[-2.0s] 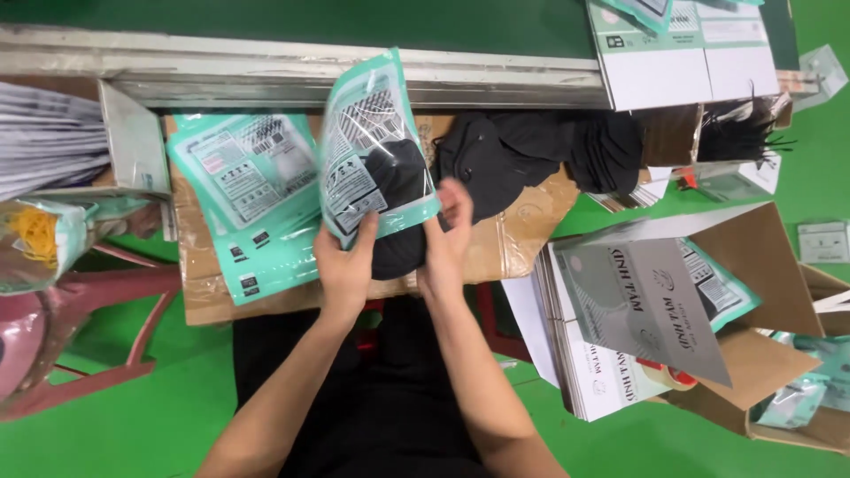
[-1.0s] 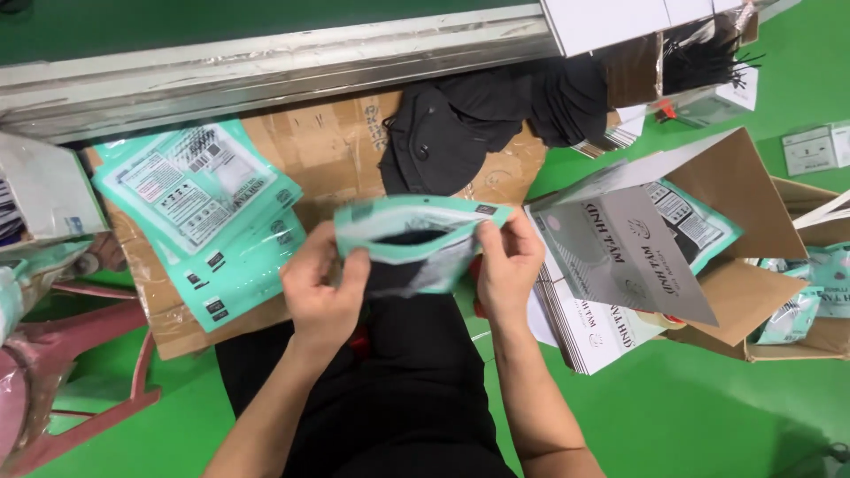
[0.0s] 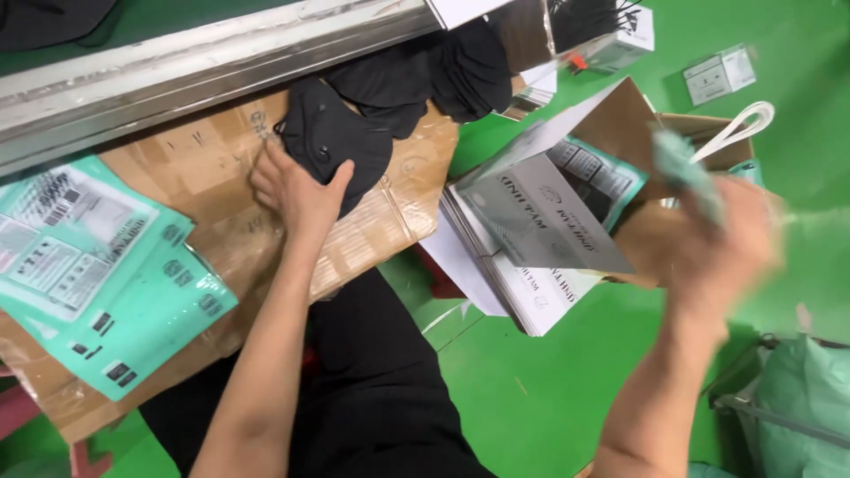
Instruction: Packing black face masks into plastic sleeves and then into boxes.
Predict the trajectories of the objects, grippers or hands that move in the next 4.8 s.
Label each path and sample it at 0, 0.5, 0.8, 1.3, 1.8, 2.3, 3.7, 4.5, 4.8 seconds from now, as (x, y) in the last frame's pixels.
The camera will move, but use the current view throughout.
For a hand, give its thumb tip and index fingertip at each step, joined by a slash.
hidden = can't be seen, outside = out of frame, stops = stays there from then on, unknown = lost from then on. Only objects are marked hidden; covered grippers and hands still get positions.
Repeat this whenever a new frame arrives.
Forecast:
teal plastic mask sleeve: (688, 175) (632, 188) stops
stack of black face masks: (332, 139) (337, 180) (329, 186) (318, 165) (323, 194) (245, 216) (216, 192) (281, 258) (326, 277)
teal plastic mask sleeve: (64, 239) (64, 239) (64, 239) (64, 239) (64, 239) (91, 220) (99, 161) (277, 241) (317, 268)
small pile of black masks: (385, 82) (407, 84) (395, 78) (390, 102) stops
left hand: (351, 162)/(273, 133) (342, 201)/(301, 168) (323, 205)/(323, 191) (307, 195)/(287, 157) (315, 222)/(257, 166) (151, 258)/(147, 247) (195, 239)/(193, 225) (184, 256)/(183, 250) (216, 261)/(215, 253)
right hand: (684, 201)/(711, 184) (390, 116)/(391, 83) (382, 110)/(386, 77) (393, 185)/(400, 139) (337, 218)/(340, 172) (261, 196)/(261, 195) (264, 230)/(249, 218) (349, 207)/(349, 190) (379, 193)/(380, 191)

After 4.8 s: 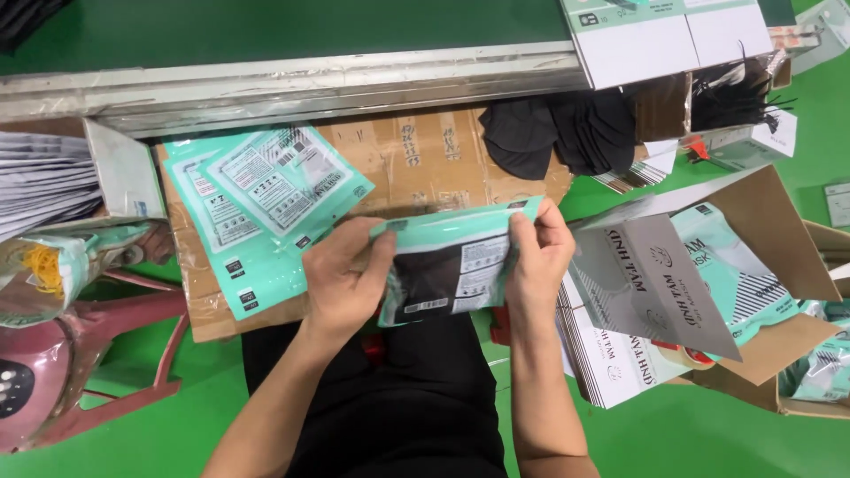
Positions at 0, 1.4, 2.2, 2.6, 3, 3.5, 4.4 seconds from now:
stack of black face masks: (438, 275) hidden (687, 290) stops
teal plastic mask sleeve: (452, 262) (731, 282) (698, 284) stops
stack of black face masks: hidden outside (463, 234) (431, 214) (410, 240) (411, 219) (510, 219)
teal plastic mask sleeve: (283, 183) (283, 183) (283, 183) (283, 183) (283, 183) (283, 183) (321, 179)
left hand: (390, 232)/(390, 225) outside (399, 220)/(460, 182) (419, 244)/(401, 174) (413, 260)/(390, 181) (408, 246)/(389, 176) (352, 249)/(361, 234)
right hand: (516, 213)/(516, 212) (675, 280)/(684, 240) (466, 228)/(501, 167) (428, 248)/(477, 164) (404, 269)/(459, 177) (402, 249)/(430, 182) (530, 224)/(535, 208)

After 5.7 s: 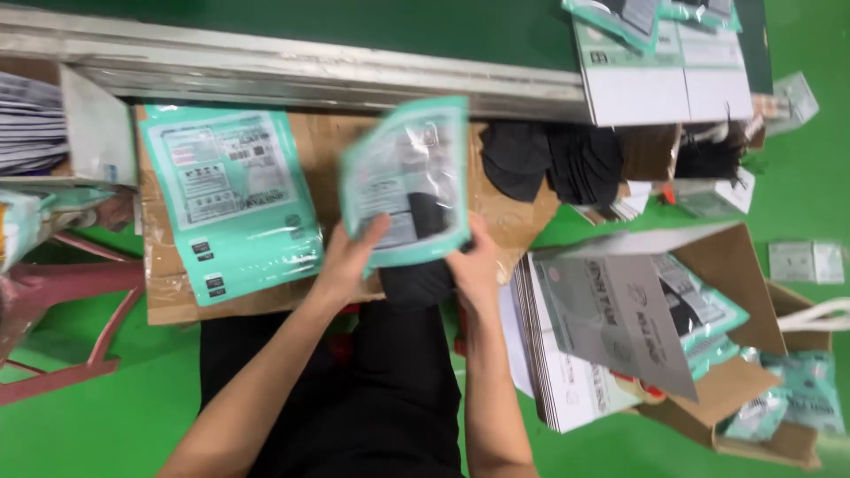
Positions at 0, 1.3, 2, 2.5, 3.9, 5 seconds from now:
stack of black face masks: (422, 250) (470, 327) (804, 323) (645, 272) hidden hidden
teal plastic mask sleeve: (405, 183) (488, 325) outside (669, 270) hidden hidden
filled teal mask packet: (614, 16) (614, 16) (580, 32) (542, 44) (660, 322) (647, 322)
filled teal mask packet: (710, 9) (710, 9) (648, 27) (603, 39) (705, 155) (696, 73)
white printed cardboard box: (657, 319) (657, 319) (657, 319) (657, 319) (657, 319) (658, 282)
left hand: (401, 234)/(388, 206) (463, 253)/(438, 259) (590, 10)/(568, 2) (592, 20)/outside (665, 330)/(706, 328) (661, 319)/(682, 315)
right hand: (440, 236)/(451, 215) (579, 283)/(576, 281) (845, 324)/outside (643, 337)/(661, 283) (807, 387)/(826, 382) (686, 111)/(728, 75)

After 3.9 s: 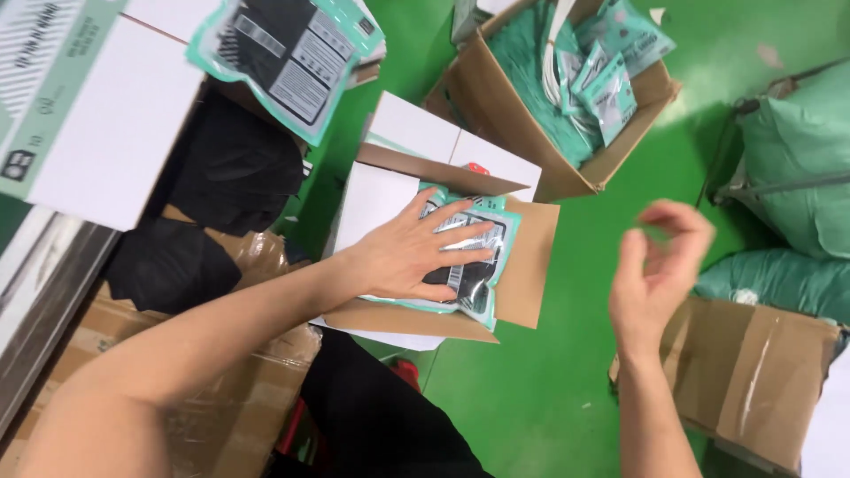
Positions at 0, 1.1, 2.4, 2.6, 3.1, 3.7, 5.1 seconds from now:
filled teal mask packet: (458, 259) (429, 287) (396, 243) hidden hidden hidden hidden
filled teal mask packet: (286, 56) (46, 57) outside outside outside hidden hidden
white printed cardboard box: (438, 246) (409, 242) (395, 268) (398, 264) (402, 281) (416, 275) (343, 303)
red tape dispenser: (475, 169) (475, 169) (475, 169) (475, 169) (475, 169) (475, 169) (462, 265)
small black mask-shaped label: hidden hidden hidden hidden (311, 77) (421, 314) (356, 327)
left hand: (454, 298)/(489, 250) (443, 287)/(460, 252) (355, 304)/(314, 260) (361, 291)/(313, 235) (362, 305)/(358, 259) (370, 288)/(376, 251) (330, 252)/(326, 264)
right hand: (616, 235)/(628, 216) (160, 74)/outside (509, 193)/(499, 175) (432, 255)/(428, 234) (325, 69)/(321, 65) (467, 264)/(464, 258) (499, 258)/(486, 254)

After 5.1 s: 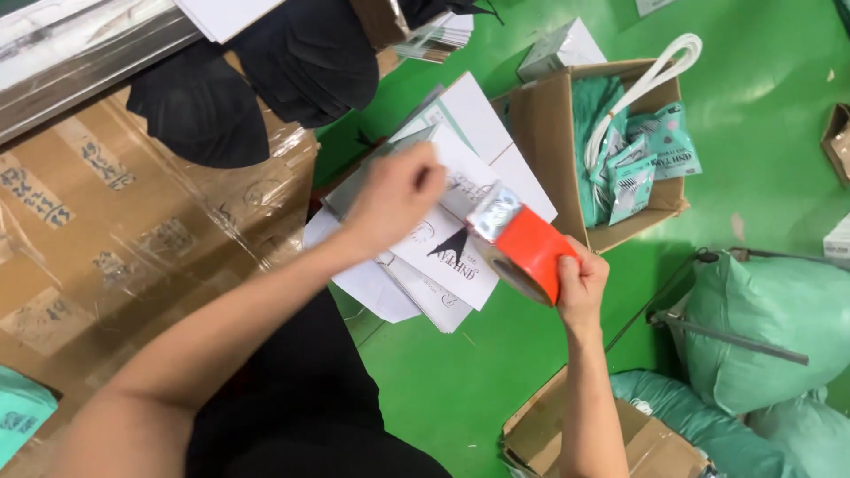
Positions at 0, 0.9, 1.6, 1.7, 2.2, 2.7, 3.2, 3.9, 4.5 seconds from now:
white printed cardboard box: (432, 219) (478, 216) (626, 91) (604, 24) hidden hidden hidden hidden hidden
red tape dispenser: (525, 246) (592, 306) (712, 184) (773, 185) (504, 238) (544, 231) (606, 263) hidden hidden
white foldable cardboard box: (471, 139) (471, 139) (471, 139) (471, 139) (488, 205) (459, 119) (537, 224) (566, 209) (528, 176)
left hand: (444, 169)/(430, 179) (420, 245)/(430, 145) (517, 68)/(524, 39) (527, 97)/(541, 60) (447, 143)/(435, 129) (417, 279)/(399, 282) (586, 108)/(563, 75) (505, 108)/(495, 97) (458, 213)/(483, 219)
right hand: (571, 250)/(550, 245) (605, 295)/(605, 294) (704, 197)/(708, 189) (768, 203)/(760, 189) (528, 255)/(511, 246) (520, 246)/(546, 241) (573, 319)/(565, 259) (682, 264)/(675, 247) (555, 226)/(602, 191)

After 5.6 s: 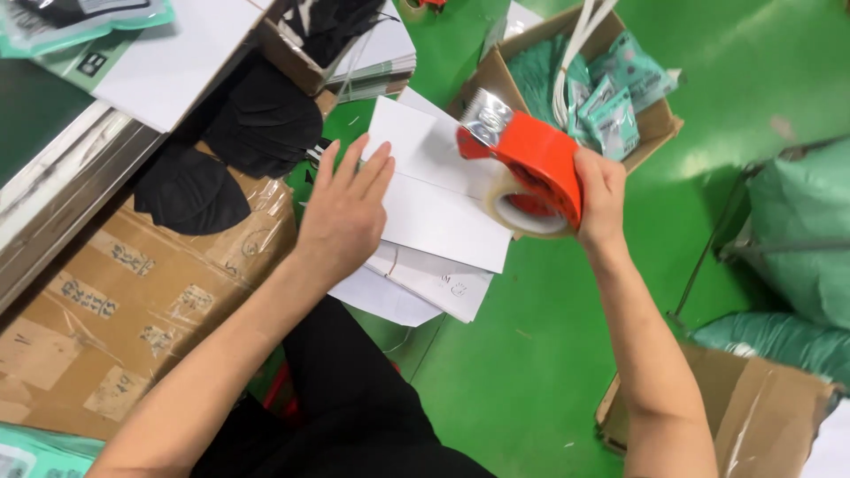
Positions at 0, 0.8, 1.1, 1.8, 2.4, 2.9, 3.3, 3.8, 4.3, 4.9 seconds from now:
red tape dispenser: (525, 166) (458, 167) (452, 159) (534, 224) (517, 202) (519, 216) stops
white foldable cardboard box: (436, 186) (414, 191) (407, 190) (439, 156) (462, 180) (432, 147) (390, 213) (414, 206) stops
left hand: (378, 202)/(390, 158) (359, 180)/(339, 171) (390, 207)/(349, 85) (518, 220)/(498, 209) (500, 148)/(517, 120) (283, 171)/(312, 150) (374, 268)/(325, 183) outside outside outside
right hand: (578, 151)/(557, 175) (470, 139)/(480, 158) (478, 139)/(489, 157) (545, 214)/(576, 216) (501, 217)/(505, 206) (528, 238)/(521, 198) (484, 246)/(502, 205) (499, 272)/(542, 261) unknown

